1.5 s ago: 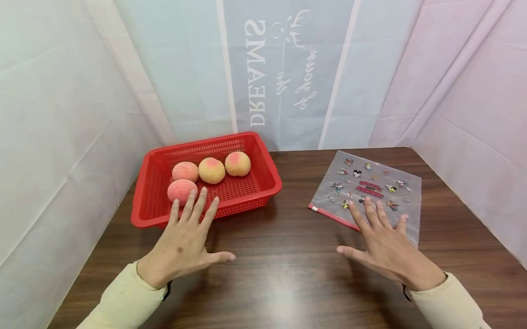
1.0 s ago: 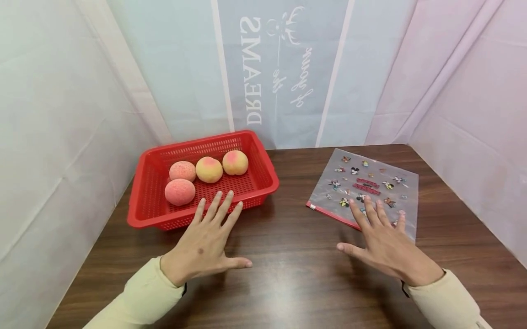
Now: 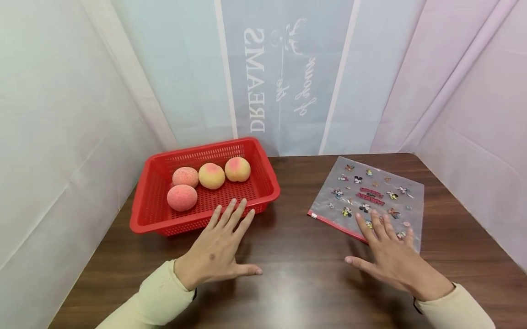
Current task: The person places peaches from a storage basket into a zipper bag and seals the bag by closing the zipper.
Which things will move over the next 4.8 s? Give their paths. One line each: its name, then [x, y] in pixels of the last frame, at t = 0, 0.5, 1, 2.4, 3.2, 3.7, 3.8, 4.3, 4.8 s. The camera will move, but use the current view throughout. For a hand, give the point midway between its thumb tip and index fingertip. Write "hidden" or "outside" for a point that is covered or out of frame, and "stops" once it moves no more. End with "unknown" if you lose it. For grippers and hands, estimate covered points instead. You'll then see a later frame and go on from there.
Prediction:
left hand: [261, 242] [275, 252] [293, 257] [323, 249] unknown
right hand: [357, 235] [359, 234] [362, 229] [370, 238] [375, 239] [376, 238] [377, 239] [378, 239] [380, 242]

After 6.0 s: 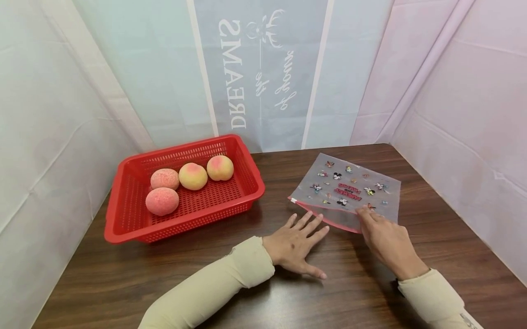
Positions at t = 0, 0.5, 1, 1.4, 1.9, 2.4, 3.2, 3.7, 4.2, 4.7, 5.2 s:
clear cartoon-printed zipper bag with red zipper: [348, 193] [351, 190] [354, 195] stops
right hand: [365, 218] [370, 210] [363, 216] [361, 218] [365, 212] [368, 211] stops

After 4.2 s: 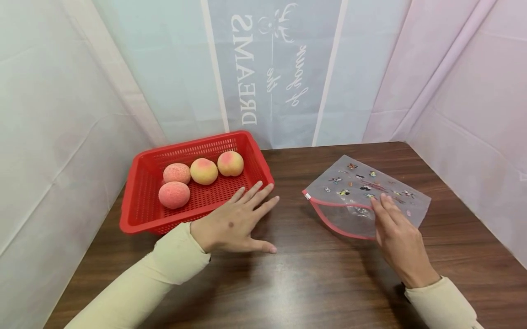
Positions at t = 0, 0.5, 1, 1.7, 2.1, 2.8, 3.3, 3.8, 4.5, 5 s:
left hand: [282, 224] [269, 216] [255, 209] unknown

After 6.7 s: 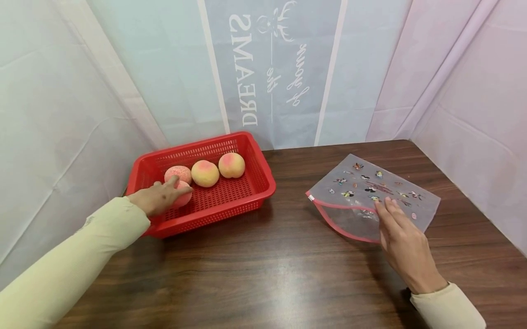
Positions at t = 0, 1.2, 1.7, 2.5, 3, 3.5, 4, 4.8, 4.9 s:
pink and pale yellow peach: hidden [179, 177] [184, 175] [196, 176] [203, 177] [218, 177] [236, 181] [260, 185] [264, 186]

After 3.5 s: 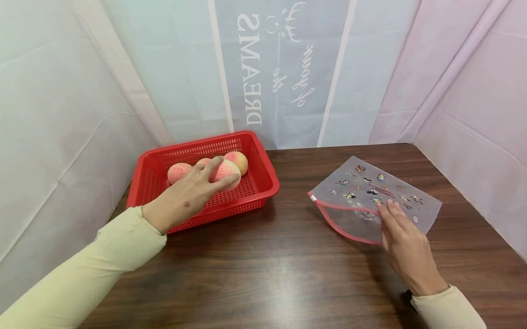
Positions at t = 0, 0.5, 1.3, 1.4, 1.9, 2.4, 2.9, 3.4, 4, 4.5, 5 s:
pink and pale yellow peach: [225, 175] [243, 180] [267, 185] [271, 186] [287, 193] [304, 203] [320, 216] [335, 222] [353, 227] [357, 225] [363, 218]
left hand: [223, 186] [234, 188] [265, 195] [269, 196] [287, 202] [306, 214] [323, 227] [341, 232] [360, 240] [365, 234] [374, 228]

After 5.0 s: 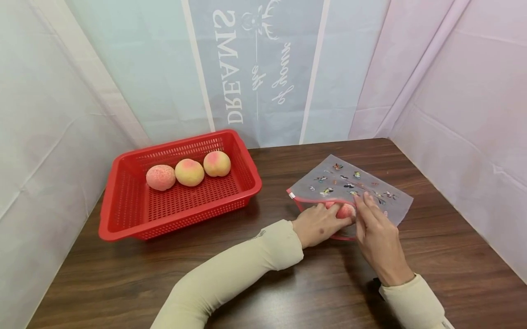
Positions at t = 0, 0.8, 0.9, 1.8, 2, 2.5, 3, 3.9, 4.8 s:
pink and pale yellow peach: [341, 212] [339, 199] [339, 198] [340, 193] [340, 195] [338, 202] stops
left hand: [352, 221] [358, 210] unknown

